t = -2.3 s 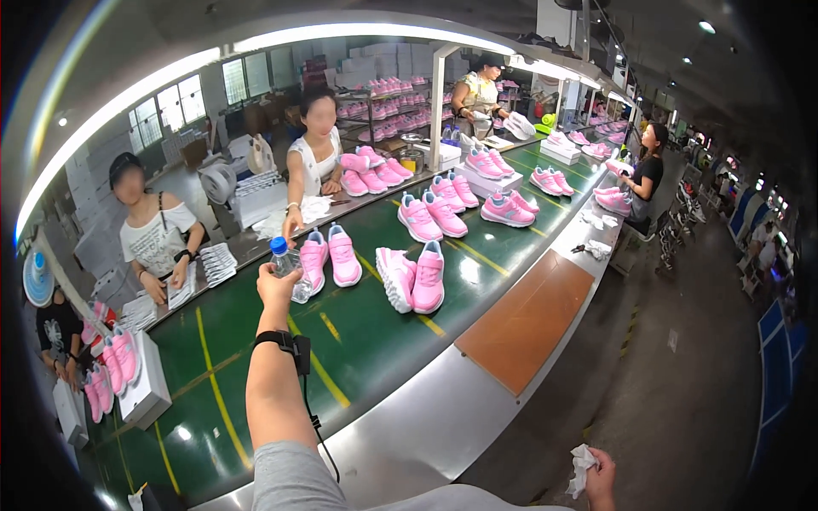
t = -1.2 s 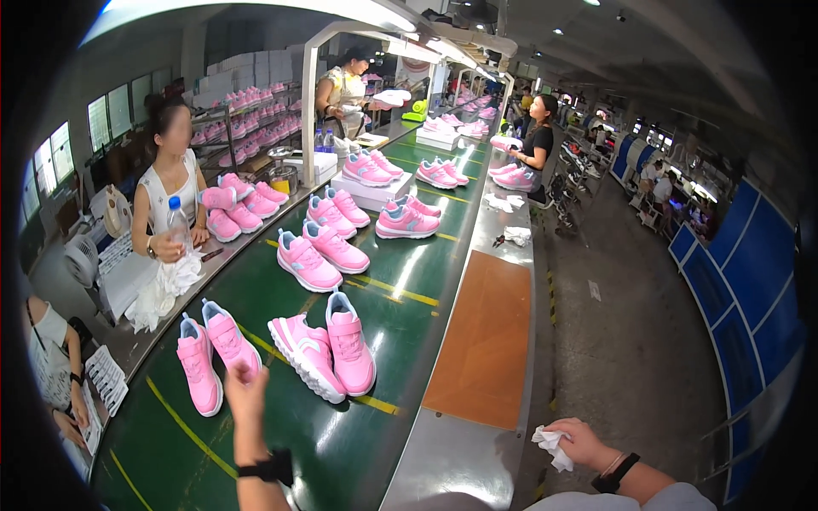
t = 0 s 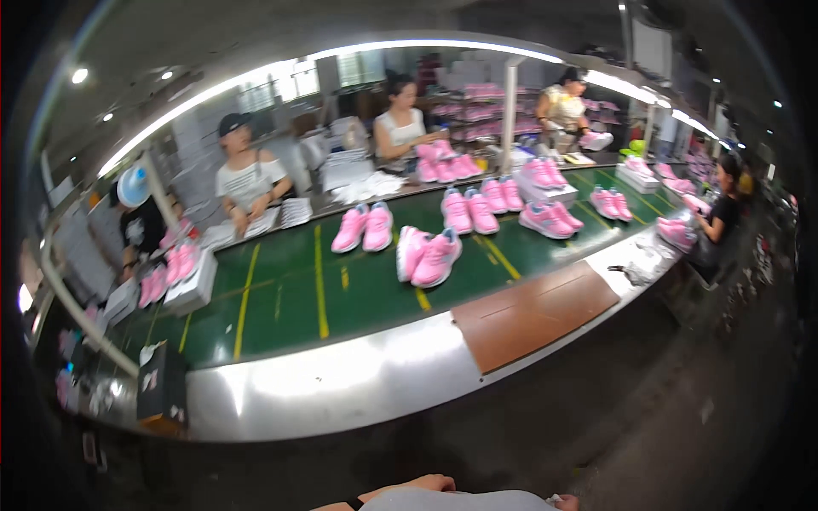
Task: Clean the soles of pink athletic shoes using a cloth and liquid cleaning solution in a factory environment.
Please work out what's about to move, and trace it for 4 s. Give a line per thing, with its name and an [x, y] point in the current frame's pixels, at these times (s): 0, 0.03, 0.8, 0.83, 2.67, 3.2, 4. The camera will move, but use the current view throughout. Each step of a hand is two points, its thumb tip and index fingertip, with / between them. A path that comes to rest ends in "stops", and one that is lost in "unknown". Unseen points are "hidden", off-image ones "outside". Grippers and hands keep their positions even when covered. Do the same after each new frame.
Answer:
white cleaning cloth: [555, 500] [555, 501] [402, 495] [384, 500] [94, 395] [85, 361] [66, 343]
left hand: [457, 490]/[448, 488] [455, 497]/[447, 495] outside outside [92, 448]/[97, 453] [69, 415]/[80, 423] unknown
right hand: [551, 496]/[549, 499] [550, 497]/[548, 501] [403, 496]/[408, 488] [388, 497]/[390, 489] [96, 399]/[94, 395] [83, 363]/[84, 354] [64, 342]/[65, 335]

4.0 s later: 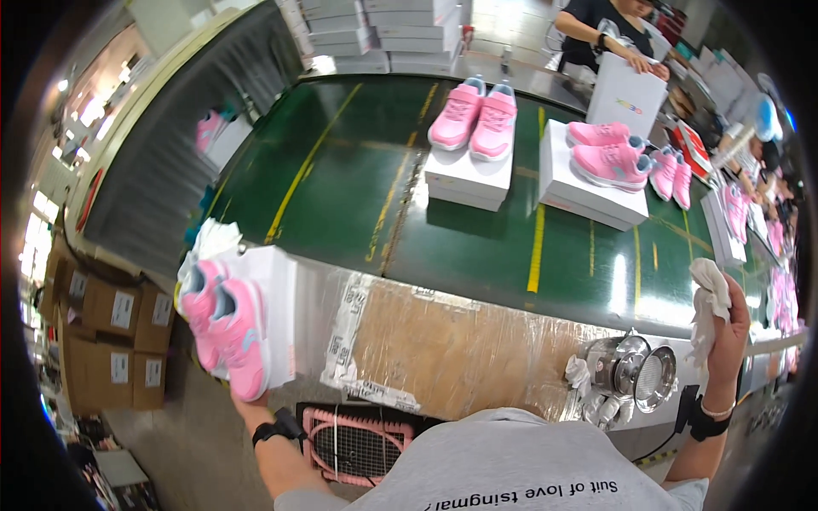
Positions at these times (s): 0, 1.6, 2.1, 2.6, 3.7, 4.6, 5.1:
white cleaning cloth: [707, 304] [471, 282] [451, 315] [568, 214] [547, 296] [499, 250] [485, 330]
white shoebox topped with a pair of pink shoes: [240, 324] [260, 342] stops
pink athletic shoe: [493, 124] [532, 226] [513, 263] [503, 276] [488, 117] [510, 118] [510, 118]
pink athletic shoe: [456, 116] [456, 116] [456, 116] [456, 116] [456, 116] [477, 200] [546, 263]
left hand: [234, 375]/[243, 364] [480, 224]/[521, 216] [451, 276]/[493, 273] [453, 257]/[505, 265] [498, 151]/[458, 110] [453, 204]/[483, 198] [510, 287]/[559, 280]
right hand: [713, 308]/[717, 279] [498, 311]/[473, 292] [483, 329]/[461, 309] [584, 229]/[577, 204] [566, 313]/[547, 293] [530, 273]/[517, 242] [511, 351]/[485, 340]

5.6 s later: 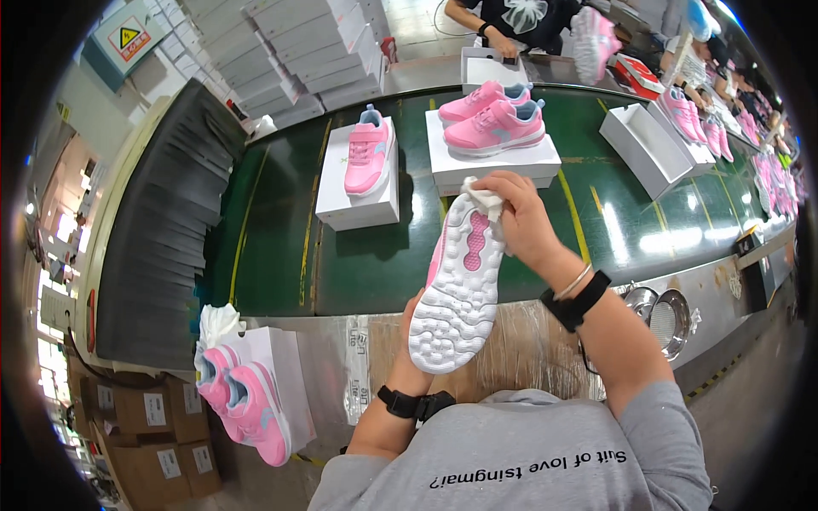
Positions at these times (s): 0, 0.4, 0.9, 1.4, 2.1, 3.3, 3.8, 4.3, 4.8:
white cleaning cloth: [483, 201] [403, 305] [440, 314] [461, 308] [406, 310] [483, 283] [508, 284] [529, 275] [570, 297]
pink athletic shoe: [459, 284] [452, 258] [426, 257] [389, 257] [404, 269] [342, 264] [273, 176] [314, 144] [305, 163]
pink athletic shoe: [495, 129] [495, 129] [495, 129] [495, 129] [495, 129] [495, 129] [495, 129] [495, 129] [477, 126]
left hand: [414, 295]/[454, 280] [415, 280]/[441, 261] [396, 269]/[432, 249] [365, 261]/[393, 239] [376, 270]/[403, 246] [317, 271]/[338, 246] [287, 184]/[256, 183] [349, 141]/[330, 123] [467, 162]/[447, 122]
right hand: [504, 203]/[480, 186] [435, 330]/[409, 323] [462, 323]/[438, 312] [483, 324]/[459, 313] [434, 325]/[407, 315] [507, 291]/[481, 280] [531, 296]/[508, 282] [548, 293]/[528, 271] [586, 319]/[569, 292]

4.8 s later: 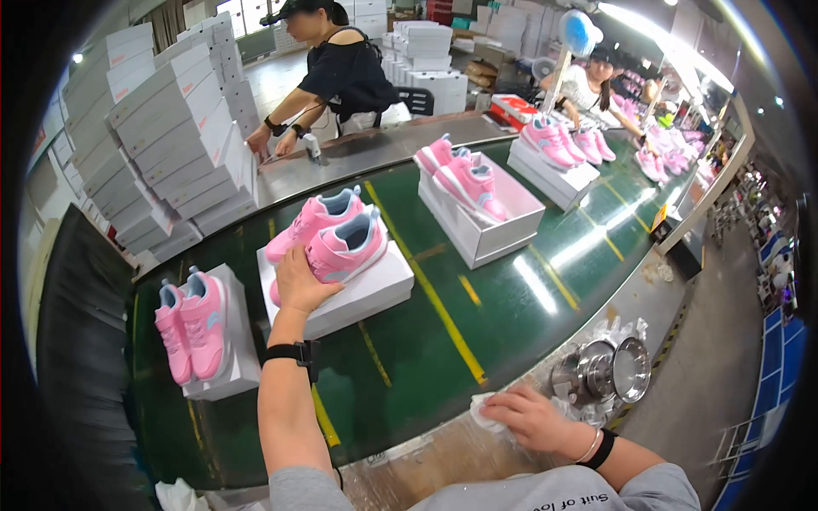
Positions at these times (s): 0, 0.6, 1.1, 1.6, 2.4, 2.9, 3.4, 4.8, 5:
white cleaning cloth: [487, 411] [583, 370] [640, 335] [620, 352] [579, 428] [509, 493] [489, 453] [560, 415] [514, 448]
pink athletic shoe: [337, 253] [404, 406] [436, 408] [447, 394] [498, 406] [524, 413] [480, 394] [498, 391] [494, 376]
left hand: [339, 289]/[308, 249] [368, 405]/[401, 390] [403, 403]/[438, 396] [432, 385]/[443, 393] [472, 402]/[502, 381] [490, 434]/[525, 406] [473, 419]/[461, 409] [492, 375]/[518, 359] [466, 374]/[494, 353]

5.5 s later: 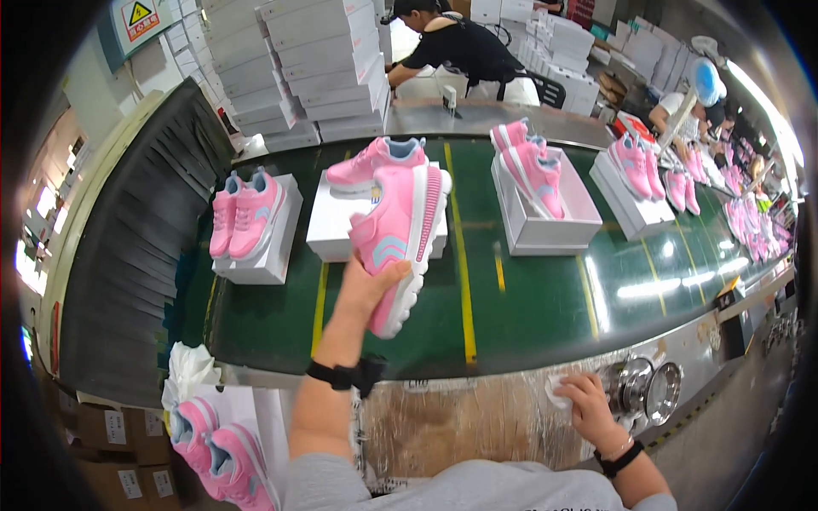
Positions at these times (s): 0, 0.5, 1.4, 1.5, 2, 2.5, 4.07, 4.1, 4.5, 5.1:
white cleaning cloth: [559, 390] [580, 380] [674, 380] [661, 391] [641, 385] [661, 379] [616, 327] [621, 325] [568, 386] [584, 407]
pink athletic shoe: [400, 243] [383, 215] stops
pink athletic shoe: [371, 164] [371, 164] [334, 108] [341, 119] [537, 341] [599, 371] [553, 391] [556, 389] [606, 359] [553, 351]
left hand: [407, 262]/[394, 239] [359, 199]/[365, 166] [307, 135]/[298, 117] [307, 148]/[310, 137] [498, 343]/[519, 332] [578, 354]/[597, 354] [526, 380]/[558, 383] [529, 383]/[560, 387] [557, 381]/[583, 371] [535, 349]/[559, 336]
right hand: [579, 404]/[560, 394] [596, 393]/[579, 379] [680, 389]/[687, 368] [668, 394]/[670, 376] [643, 392]/[641, 379] [669, 382]/[668, 369] [617, 330]/[617, 316] [623, 327]/[623, 313] [575, 395]/[579, 386] [586, 426]/[582, 420]

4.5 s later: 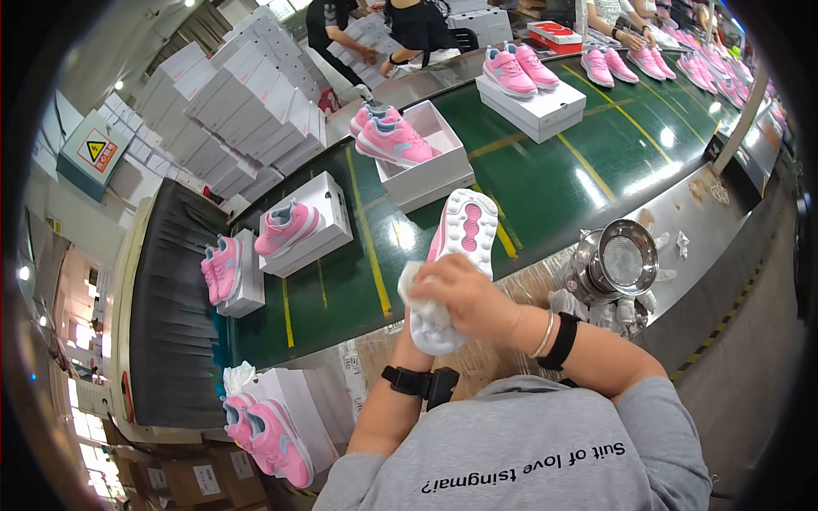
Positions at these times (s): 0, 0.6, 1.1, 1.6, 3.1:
white cleaning cloth: [419, 291] [454, 309] [481, 244] [481, 225] [549, 252]
pink athletic shoe: [459, 255] [437, 268] [438, 279] [389, 266] [281, 202]
left hand: [423, 292]/[432, 274] [420, 272]/[440, 253] [426, 279]/[448, 262] [371, 268]/[393, 261] [391, 162]/[392, 148]
right hand: [444, 300]/[426, 288] [476, 332]/[449, 322] [490, 266]/[472, 245] [501, 226]/[479, 210] [572, 265]/[548, 238]

